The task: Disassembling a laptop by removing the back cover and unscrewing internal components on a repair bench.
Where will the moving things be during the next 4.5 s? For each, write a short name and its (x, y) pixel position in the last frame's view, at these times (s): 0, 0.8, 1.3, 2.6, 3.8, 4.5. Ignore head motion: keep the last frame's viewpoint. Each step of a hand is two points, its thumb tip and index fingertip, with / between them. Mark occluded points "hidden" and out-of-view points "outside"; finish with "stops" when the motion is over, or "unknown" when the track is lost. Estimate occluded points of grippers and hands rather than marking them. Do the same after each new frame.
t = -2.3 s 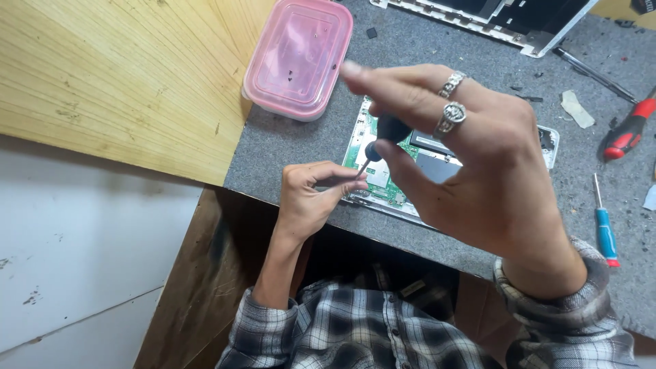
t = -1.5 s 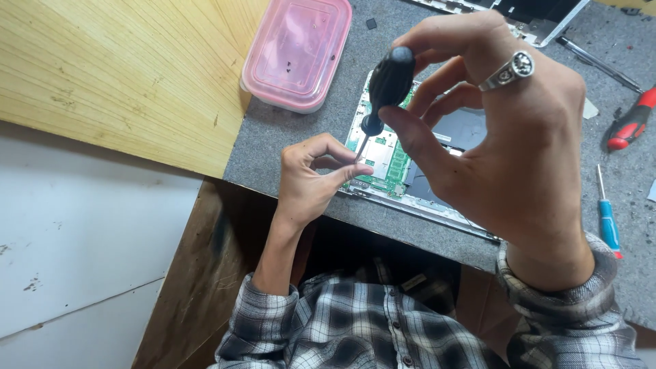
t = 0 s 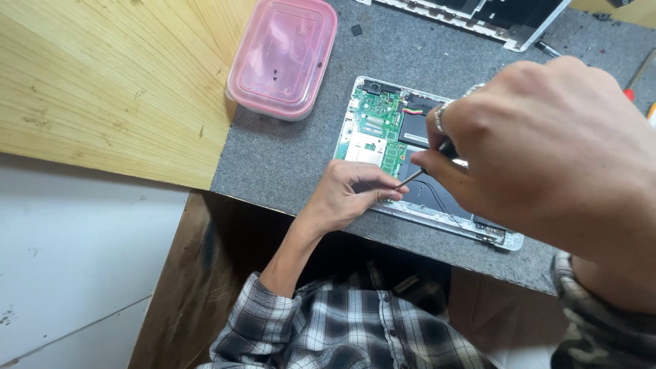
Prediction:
black-handled screwdriver: (441, 154) (429, 153) (435, 155) (435, 147) (515, 116) (655, 50)
left hand: (403, 198)/(405, 190) (404, 198)/(406, 185) (401, 193)/(414, 180) (415, 192)/(393, 187) (354, 183)/(354, 159) (262, 75)/(264, 51)
right hand: (422, 160)/(474, 160) (414, 175)/(436, 121) (417, 166)/(431, 118) (420, 156)/(431, 96) (550, 96)/(602, 40) outside

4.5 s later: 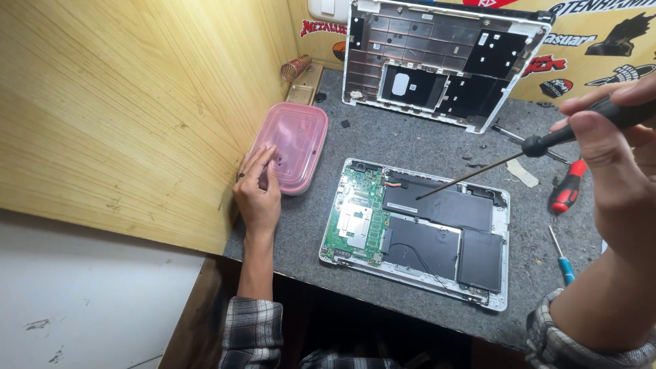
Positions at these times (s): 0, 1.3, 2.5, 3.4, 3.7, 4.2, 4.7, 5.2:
black-handled screwdriver: (537, 146) (424, 131) (424, 132) (417, 123) (421, 124) (386, 138) (401, 127) (411, 128)
left hand: (272, 164)/(273, 148) (404, 166)/(414, 151) (405, 167)/(414, 158) (396, 162)/(405, 156) (400, 165)/(407, 158) (401, 167)/(400, 160) (404, 171)/(400, 159) (407, 169)/(404, 161)
right hand: (585, 113)/(606, 102) (428, 113)/(428, 97) (428, 116)/(430, 102) (436, 117)/(449, 111) (432, 121)/(446, 109) (393, 100)/(365, 90) (402, 113)/(422, 102) (403, 125)/(402, 90)

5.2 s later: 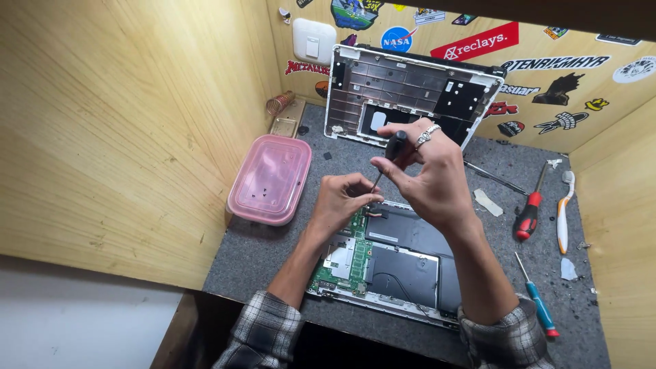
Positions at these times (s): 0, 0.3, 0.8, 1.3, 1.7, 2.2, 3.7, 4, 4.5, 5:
black-handled screwdriver: (387, 162) (390, 159) (399, 160) (392, 160) (393, 158) (389, 156) (373, 158) (393, 149) (409, 149) (468, 138)
left hand: (384, 198)/(380, 190) (380, 198)/(388, 185) (385, 197)/(383, 188) (377, 192)/(394, 175) (381, 191)/(397, 175) (376, 192)/(389, 177) (381, 195)/(365, 191) (378, 193)/(379, 185) (364, 199)/(367, 183) (323, 172)/(324, 151)
right hand: (380, 160)/(378, 129) (387, 156)/(396, 126) (385, 151)/(396, 103) (391, 157)/(389, 112) (392, 156)/(392, 109) (389, 147)/(396, 101) (367, 158)/(375, 135) (388, 151)/(392, 111) (399, 136)/(417, 108) (473, 106)/(514, 96)

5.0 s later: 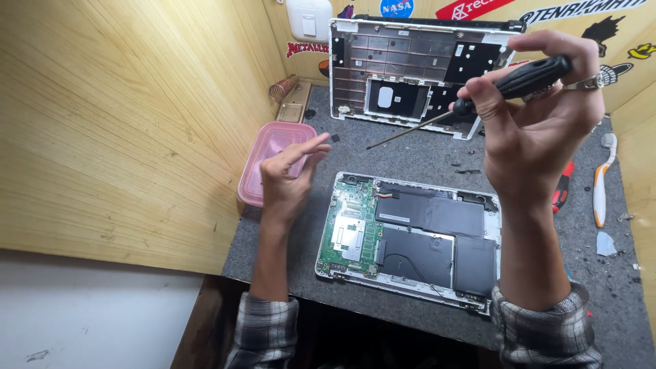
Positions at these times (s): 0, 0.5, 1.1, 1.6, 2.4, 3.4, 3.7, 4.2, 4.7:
black-handled screwdriver: (464, 107) (426, 118) (376, 142) (351, 143) (346, 142) (331, 144) (331, 147) (345, 148) (360, 135)
left hand: (324, 156)/(323, 133) (275, 165)/(278, 141) (359, 174)/(368, 152) (350, 177)/(360, 172) (346, 177)/(356, 176) (340, 158)/(352, 145) (340, 158)/(349, 157) (346, 159)/(353, 156) (351, 162)/(356, 150)
right hand: (467, 69)/(514, 52) (420, 94)/(448, 69) (362, 132)/(380, 108) (342, 133)/(351, 113) (335, 132)/(347, 116) (332, 107)/(346, 113) (333, 127)/(348, 123) (356, 118)/(362, 119) (371, 110)/(389, 113)

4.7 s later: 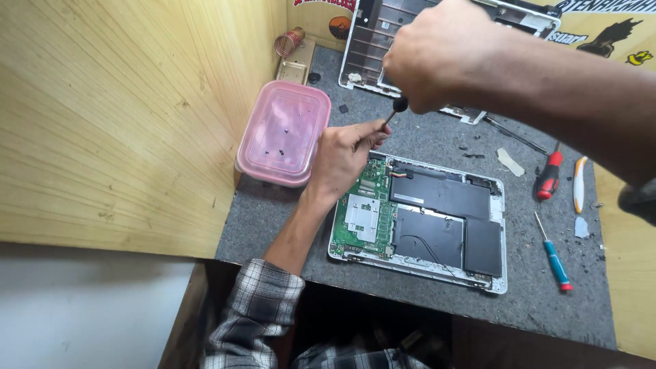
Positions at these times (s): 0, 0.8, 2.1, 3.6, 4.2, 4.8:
black-handled screwdriver: (400, 105) (394, 106) (407, 102) (502, 98) (568, 89) (544, 98)
left hand: (380, 134)/(387, 122) (391, 140)/(377, 128) (380, 135)/(392, 127) (365, 159)/(372, 142) (394, 183)/(387, 139) (391, 174)/(384, 143)
right hand: (419, 77)/(438, 82) (395, 88)/(407, 66) (416, 95)/(432, 37) (507, 86)/(566, 27) (614, 61)/outside (576, 71)/(650, 24)

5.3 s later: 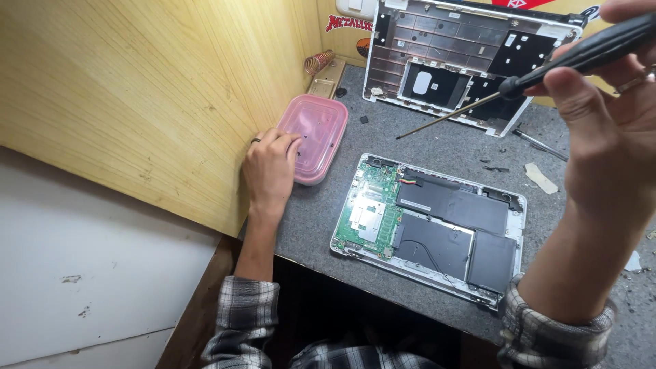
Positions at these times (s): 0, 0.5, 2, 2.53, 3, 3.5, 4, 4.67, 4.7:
black-handled screwdriver: (512, 88) (379, 170) (336, 206) (340, 207) (337, 219) stops
left hand: (299, 145)/(295, 136) (346, 206)/(344, 176) (347, 236)/(351, 219) (348, 238)/(352, 224) (348, 234)/(350, 223) (347, 238)/(352, 231) (351, 240)/(350, 226) (349, 240)/(353, 236) (349, 240)/(352, 234)
right hand: (551, 65)/(605, 19) (384, 166)/(390, 126) (335, 207)/(328, 175) (339, 210)/(336, 182) (347, 182)/(370, 201) (344, 198)/(363, 203) (334, 217)/(395, 208) (312, 207)/(353, 230) (315, 194)/(336, 216)

